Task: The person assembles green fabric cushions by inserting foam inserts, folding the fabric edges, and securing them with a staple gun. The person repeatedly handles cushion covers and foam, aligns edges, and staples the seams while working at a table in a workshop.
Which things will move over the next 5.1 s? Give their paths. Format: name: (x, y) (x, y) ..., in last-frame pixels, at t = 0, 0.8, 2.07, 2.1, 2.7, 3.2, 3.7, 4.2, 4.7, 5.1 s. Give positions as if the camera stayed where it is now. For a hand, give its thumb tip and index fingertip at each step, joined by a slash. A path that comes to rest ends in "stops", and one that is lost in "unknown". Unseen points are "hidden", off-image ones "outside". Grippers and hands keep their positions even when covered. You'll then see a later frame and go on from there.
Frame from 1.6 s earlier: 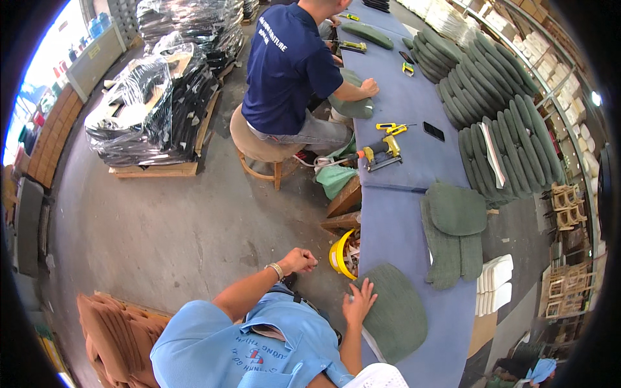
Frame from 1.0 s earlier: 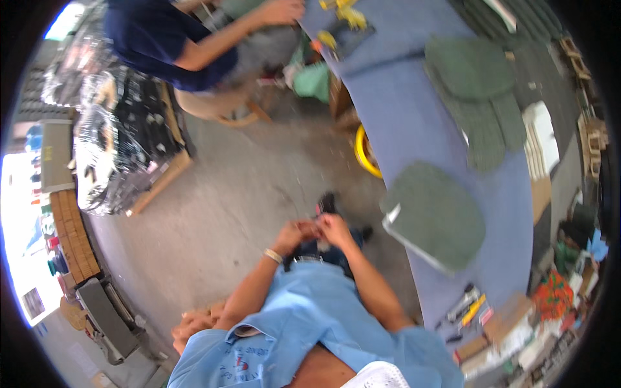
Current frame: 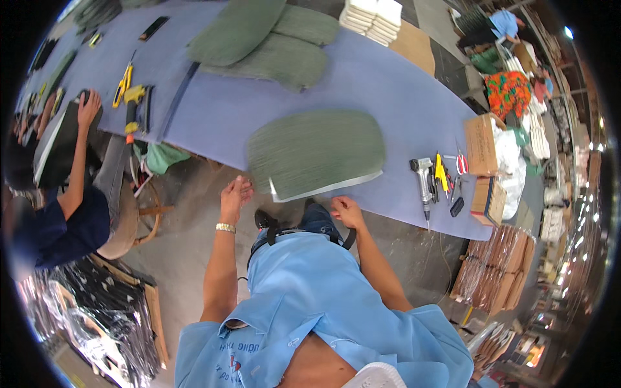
green fabric-covered cushion: (315, 154) (334, 157) (384, 137) (385, 135) (372, 136) (375, 130) (374, 132) (353, 125) (354, 126) (367, 124)
left hand: (241, 177)/(245, 180) (266, 180)/(273, 181) (382, 171)/(370, 135) (385, 167)/(372, 131) (408, 104)/(394, 83) (376, 148)/(360, 121) (362, 162)/(342, 137) (334, 155)/(318, 158) (321, 151)/(317, 160) (325, 150)/(339, 154)
right hand: (335, 201)/(332, 201) (381, 152)/(364, 167) (394, 126)/(384, 131) (396, 124)/(385, 129) (395, 121)/(386, 130) (394, 119)/(386, 128) (398, 114)/(392, 118) (363, 161)/(354, 167) (359, 157)/(357, 174) (363, 144)/(366, 163)

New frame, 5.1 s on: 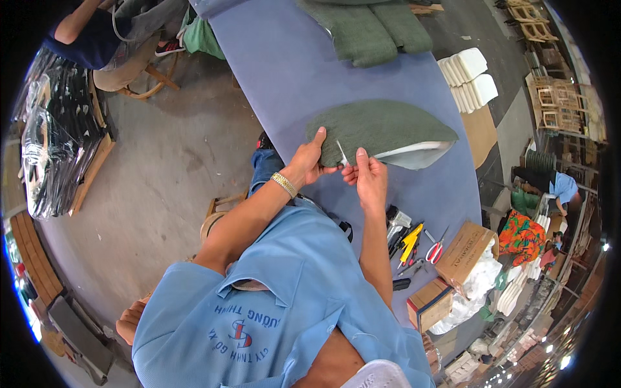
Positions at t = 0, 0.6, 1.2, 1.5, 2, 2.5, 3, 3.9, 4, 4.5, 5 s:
green fabric-covered cushion: (380, 134) (379, 132) (389, 126) (389, 120) (381, 102) (384, 107) (386, 130) (379, 137) (379, 136) (385, 129) (383, 125)
left hand: (324, 126)/(335, 143) (337, 169)/(336, 132) (332, 155)/(329, 126) (327, 146)/(329, 122) (325, 130)/(325, 105) (328, 136)/(327, 107) (326, 157)/(332, 128) (328, 169)/(331, 135) (328, 166)/(331, 134) (318, 150)/(327, 124) (316, 145)/(322, 116)
right hand: (360, 146)/(350, 167) (360, 146)/(354, 169) (348, 135)/(343, 157) (341, 129)/(339, 155) (336, 135)/(342, 116) (335, 134)/(337, 128) (345, 143)/(337, 154) (347, 153)/(341, 178) (347, 151)/(340, 176) (331, 140)/(327, 162) (325, 137)/(322, 155)

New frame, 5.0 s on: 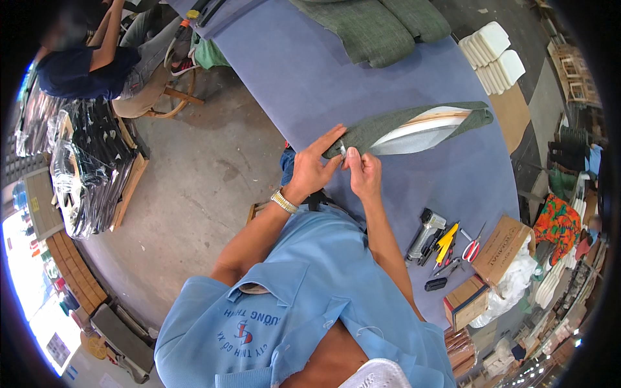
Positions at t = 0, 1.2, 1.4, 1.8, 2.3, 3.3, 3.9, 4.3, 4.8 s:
green fabric-covered cushion: (408, 130) (411, 131) (410, 124) (408, 129) (399, 123) (373, 136) (376, 146) (399, 131) (389, 128)
left hand: (340, 158)/(342, 128) (349, 159)/(350, 128) (348, 155)/(346, 124) (351, 154)/(343, 128) (333, 138)/(336, 116) (325, 154)/(329, 128) (325, 163)/(329, 134) (328, 155)/(335, 133) (324, 154)/(314, 136)
right hand: (348, 150)/(348, 167) (374, 147)/(373, 154) (432, 171)/(428, 179) (370, 188)/(369, 189) (352, 184)/(352, 182) (306, 213)/(308, 217) (335, 199)/(339, 191) (334, 157)/(339, 154) (321, 174)/(320, 171)

